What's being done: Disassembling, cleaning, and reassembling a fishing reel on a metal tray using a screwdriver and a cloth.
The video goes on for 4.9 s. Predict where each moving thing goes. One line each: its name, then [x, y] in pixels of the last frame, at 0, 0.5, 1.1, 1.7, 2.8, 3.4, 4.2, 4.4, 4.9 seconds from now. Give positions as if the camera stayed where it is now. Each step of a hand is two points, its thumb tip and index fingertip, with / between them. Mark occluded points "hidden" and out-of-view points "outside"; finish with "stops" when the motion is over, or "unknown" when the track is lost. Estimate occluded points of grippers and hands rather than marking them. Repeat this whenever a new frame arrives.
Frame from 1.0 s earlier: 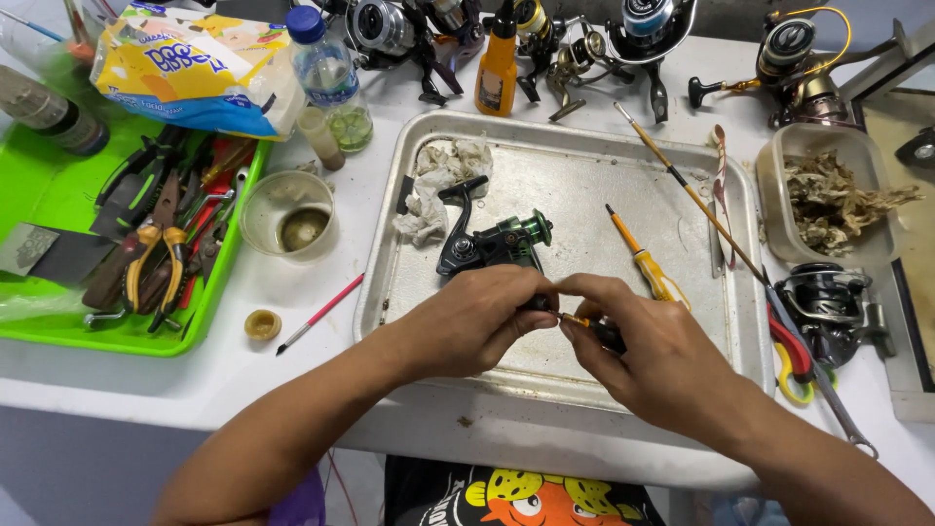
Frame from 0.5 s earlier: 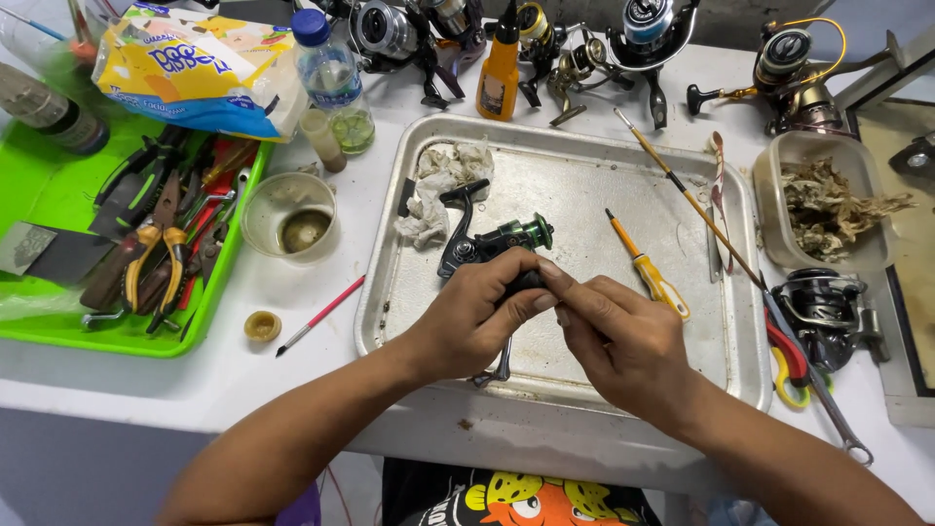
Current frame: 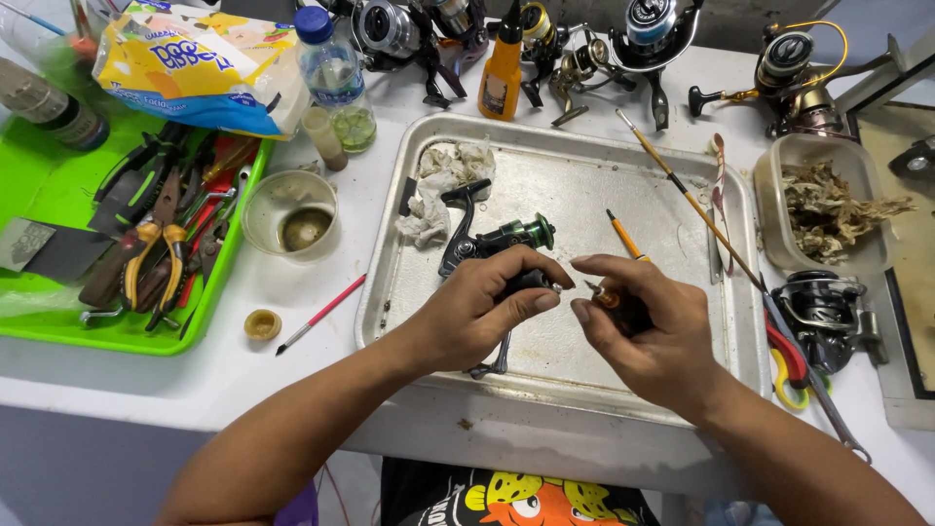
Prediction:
reel crank handle with black knob: [526, 282] [534, 299] [548, 333] [551, 335] [542, 285] [546, 299] [517, 246] [524, 250] [573, 297]
small black and orange screwdriver: [617, 304] [604, 321] [608, 273] [610, 267] [663, 265] [609, 289] [617, 282] [609, 282] [628, 275]
left hand: [548, 298]/[564, 287] [559, 315]/[574, 305] [568, 352]/[567, 327] [571, 351]/[571, 329] [560, 301]/[563, 272] [555, 317]/[556, 264] [530, 261]/[516, 233] [537, 270]/[525, 240] [578, 319]/[586, 305]
right hand: [581, 304]/[576, 267] [572, 311]/[569, 306] [601, 280]/[597, 263] [597, 275]/[598, 272] [622, 268]/[617, 259] [572, 296]/[570, 315] [566, 306]/[584, 280] [566, 296]/[587, 286] [580, 277]/[583, 259]

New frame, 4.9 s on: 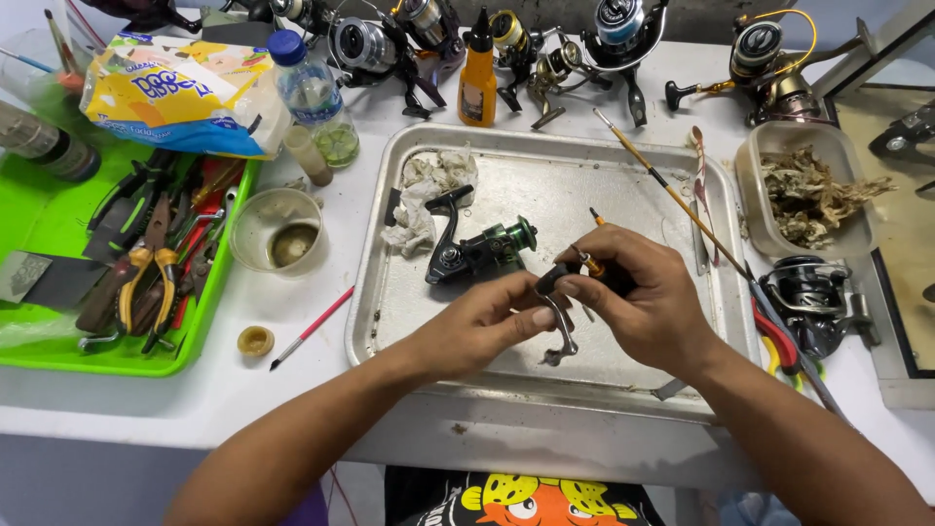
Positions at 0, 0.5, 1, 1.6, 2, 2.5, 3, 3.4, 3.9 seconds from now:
reel crank handle with black knob: [554, 297] [513, 244] [519, 246] [534, 276] [543, 303] [545, 317] [545, 317] [544, 309] [542, 305]
small black and orange screwdriver: [605, 272] [629, 251] [637, 255] [635, 266] [660, 273] [651, 282] [662, 278] [641, 281] [642, 278]
left hand: [558, 319]/[568, 304] [515, 264]/[533, 287] [519, 270]/[527, 298] [527, 299]/[511, 329] [531, 318]/[503, 357] [529, 324]/[500, 357] [526, 328]/[497, 361] [526, 320]/[497, 357] [527, 315]/[497, 354]
right hand: [559, 276]/[561, 258] [600, 257]/[589, 215] [618, 239]/[615, 224] [617, 259]/[611, 248] [633, 280]/[627, 283] [632, 291]/[617, 290] [643, 286]/[631, 286] [627, 288]/[611, 284] [625, 280]/[610, 277]

